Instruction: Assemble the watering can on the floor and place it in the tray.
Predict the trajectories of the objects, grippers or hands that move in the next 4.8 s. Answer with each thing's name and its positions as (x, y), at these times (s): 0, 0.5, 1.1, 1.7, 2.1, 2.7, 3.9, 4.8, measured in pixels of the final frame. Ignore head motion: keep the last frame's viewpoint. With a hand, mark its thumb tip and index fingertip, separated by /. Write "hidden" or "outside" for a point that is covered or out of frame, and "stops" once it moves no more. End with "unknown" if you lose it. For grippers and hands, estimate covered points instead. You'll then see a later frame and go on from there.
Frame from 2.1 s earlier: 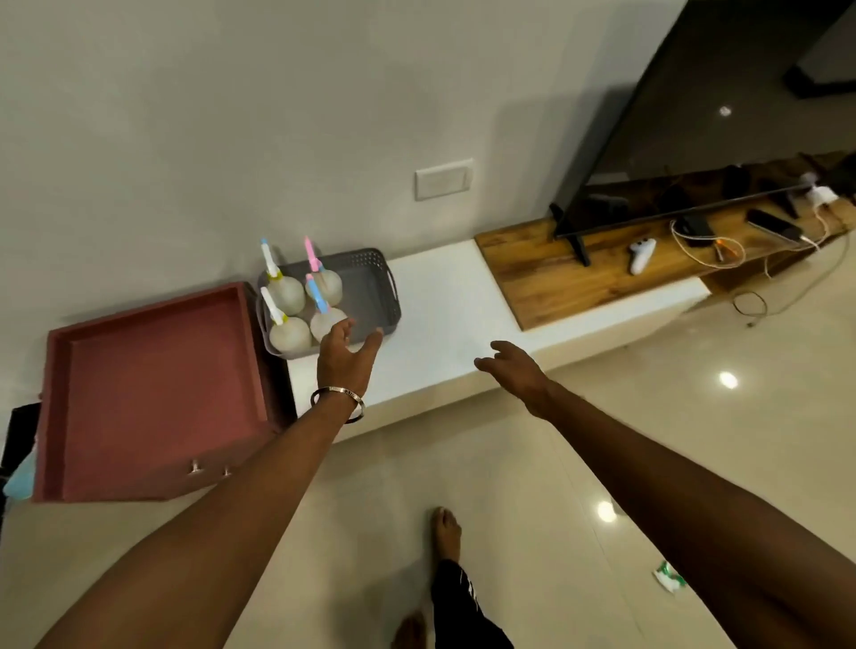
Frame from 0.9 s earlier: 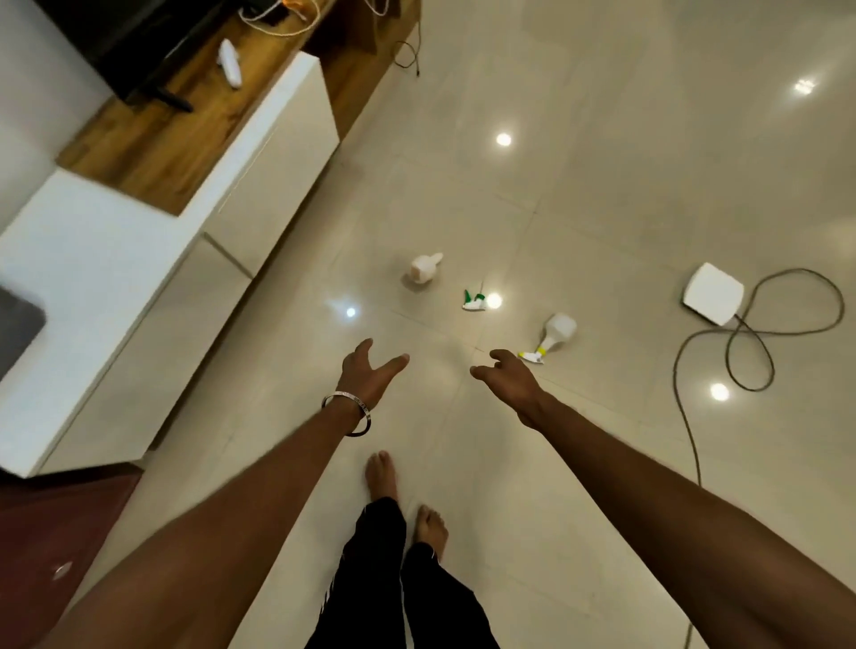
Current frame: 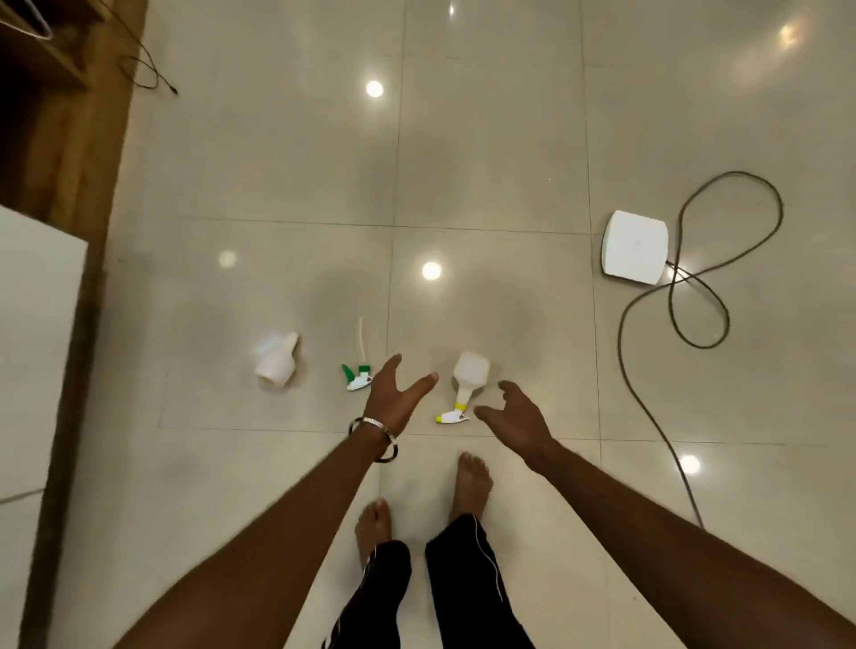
spray bottle with yellow nozzle: (467, 380) (467, 380) (463, 378) (441, 363) (400, 379) (300, 480) outside outside
left hand: (437, 375)/(402, 355) (467, 359)/(443, 352) (465, 370)/(452, 365) (417, 351)/(420, 348) (375, 362)/(380, 351) (252, 492)/(259, 474) outside outside
right hand: (478, 406)/(499, 382) (464, 381)/(492, 361) (456, 381)/(476, 354) (439, 355)/(450, 348) (395, 366)/(401, 374) (280, 474)/(289, 445) outside outside

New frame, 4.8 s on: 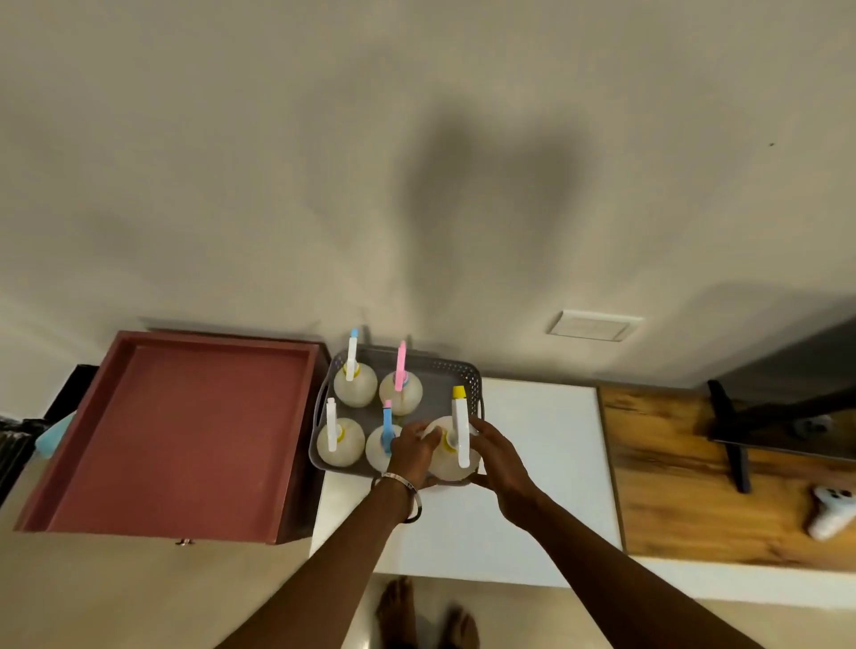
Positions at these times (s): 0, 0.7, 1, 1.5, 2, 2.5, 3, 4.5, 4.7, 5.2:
spray bottle with yellow nozzle: (451, 444) (444, 457) (440, 460) (439, 457) (443, 452) (442, 453) (442, 453) hidden hidden hidden
left hand: (437, 428)/(431, 425) (436, 439)/(431, 444) (432, 442)/(437, 453) (432, 431)/(435, 452) (430, 430)/(433, 446) (435, 451)/(436, 461) (497, 584)/(469, 561) outside outside outside
right hand: (469, 434)/(460, 420) (452, 443)/(447, 432) (450, 447)/(443, 443) (448, 436)/(444, 437) (458, 437)/(447, 444) (480, 458)/(464, 460) (573, 615)/(579, 577) outside outside outside

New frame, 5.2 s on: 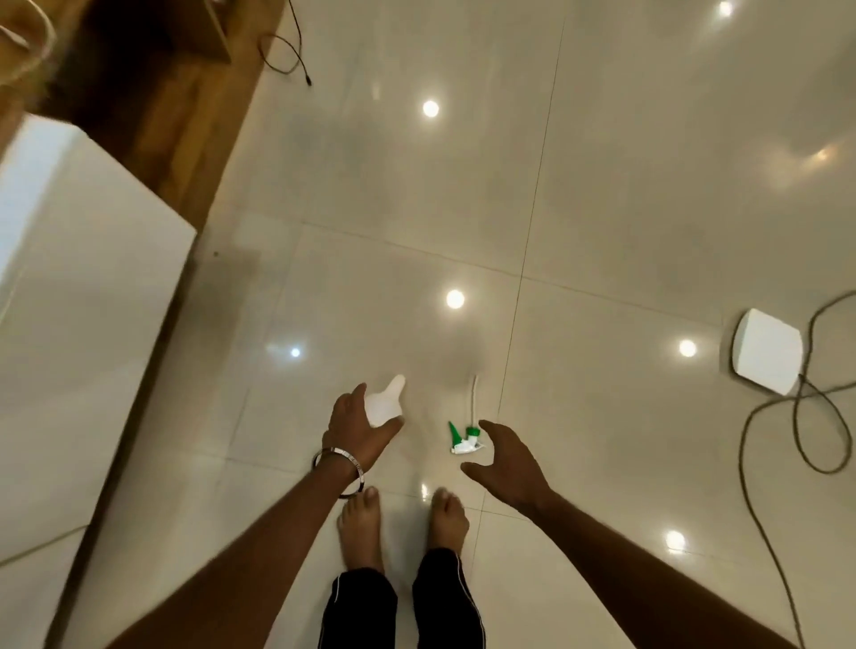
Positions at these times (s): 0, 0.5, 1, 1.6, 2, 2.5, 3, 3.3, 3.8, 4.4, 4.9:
white plastic bottle body: (384, 404) (384, 404) (391, 405) (391, 405) (396, 414) (401, 430) (406, 438) (411, 429) (421, 412) (424, 408) (425, 403)
green and white spray head: (465, 440) (465, 440) (461, 441) (457, 436) (464, 424) (484, 375) (506, 333) (487, 334) (448, 357) (455, 358) (466, 341)
left hand: (406, 419)/(362, 385) (413, 416)/(378, 387) (410, 424)/(385, 389) (409, 424)/(385, 390) (412, 436)/(390, 399) (419, 452)/(397, 413) (422, 465)/(404, 415) (426, 456)/(409, 406) (437, 434)/(416, 388) (438, 429)/(416, 382) (407, 387)/(426, 409)
right hand: (462, 468)/(482, 423) (483, 456)/(471, 424) (486, 461)/(473, 442) (483, 453)/(469, 436) (471, 433)/(469, 425) (478, 389)/(484, 383) (501, 339)/(497, 338) (483, 341)/(479, 340) (444, 368)/(439, 364) (434, 364)/(436, 368) (455, 349)/(451, 350)

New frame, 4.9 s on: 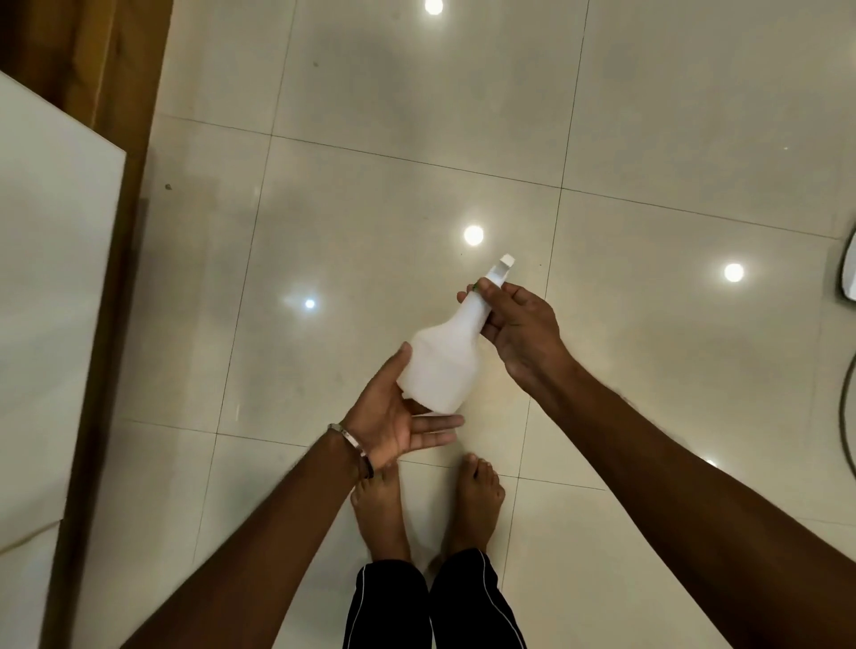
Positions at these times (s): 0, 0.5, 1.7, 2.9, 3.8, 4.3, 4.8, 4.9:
white plastic bottle body: (443, 361) (443, 350) (439, 362) (373, 501) hidden hidden hidden hidden
green and white spray head: (496, 274) (502, 258) (465, 250) (385, 339) hidden hidden hidden hidden
left hand: (413, 347)/(443, 373) (432, 352)/(408, 347) (450, 386)/(438, 370) (386, 575)/(330, 456) unknown
right hand: (480, 287)/(474, 288) (493, 276)/(481, 274) (463, 272)/(451, 272) (371, 580)/(363, 442) unknown

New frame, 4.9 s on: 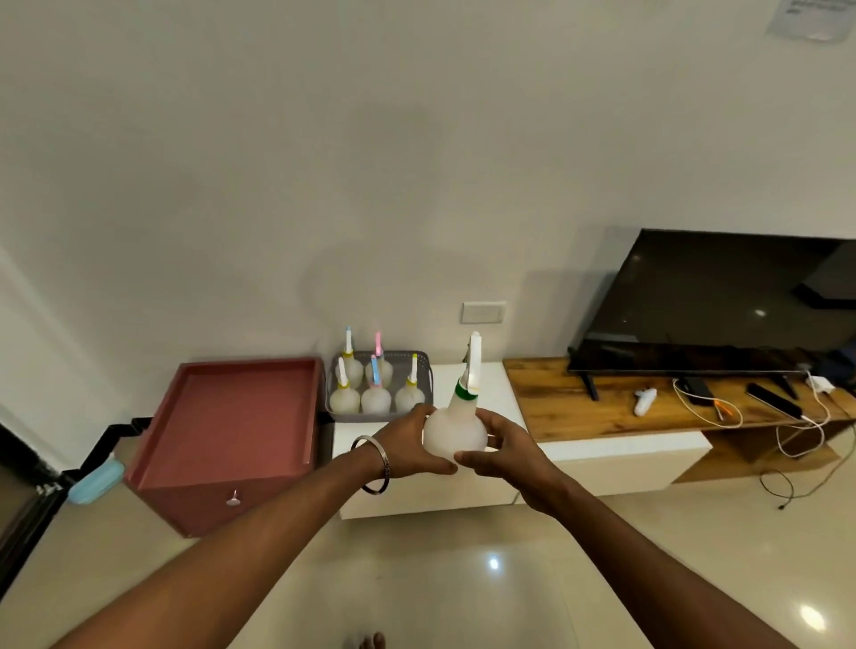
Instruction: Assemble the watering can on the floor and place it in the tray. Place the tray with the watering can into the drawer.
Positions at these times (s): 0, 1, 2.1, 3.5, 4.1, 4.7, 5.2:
white plastic bottle body: (455, 431) (412, 293) (409, 362) (407, 371) stops
green and white spray head: (471, 368) (413, 268) (420, 353) (409, 346) stops
left hand: (458, 469)/(442, 415) (416, 306)/(400, 289) (398, 365)/(401, 358) (398, 336)/(394, 335) (397, 354)/(394, 349) (369, 463)/(368, 458) (373, 488)/(382, 499)
right hand: (454, 458)/(467, 412) (414, 300)/(418, 283) (411, 367)/(415, 353) (427, 349)/(424, 336) (448, 374)/(453, 362) (457, 477)/(467, 470) (438, 492)/(440, 497)

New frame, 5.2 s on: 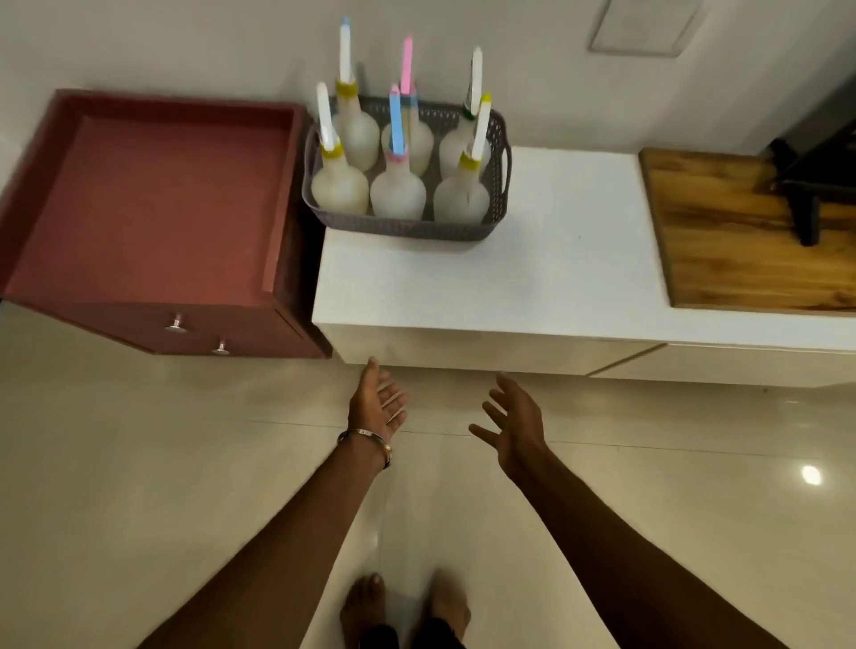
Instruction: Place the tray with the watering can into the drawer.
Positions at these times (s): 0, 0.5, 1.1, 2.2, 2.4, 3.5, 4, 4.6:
white drawer: (475, 351) (475, 351) (453, 343) (465, 431) (464, 442) (478, 461) stops
left hand: (377, 359)/(395, 373) (371, 363)/(396, 374) (373, 356)/(409, 353) (361, 500)/(398, 486) (357, 514)/(399, 496) (397, 577)/(400, 574) (411, 610)/(408, 589) (312, 334)/(328, 352)
right hand: (495, 378)/(496, 381) (502, 372)/(490, 381) (511, 362)/(481, 361) (514, 502)/(479, 488) (514, 515)/(478, 500) (517, 569)/(488, 563) (550, 629)/(536, 604) (547, 384)/(543, 379)

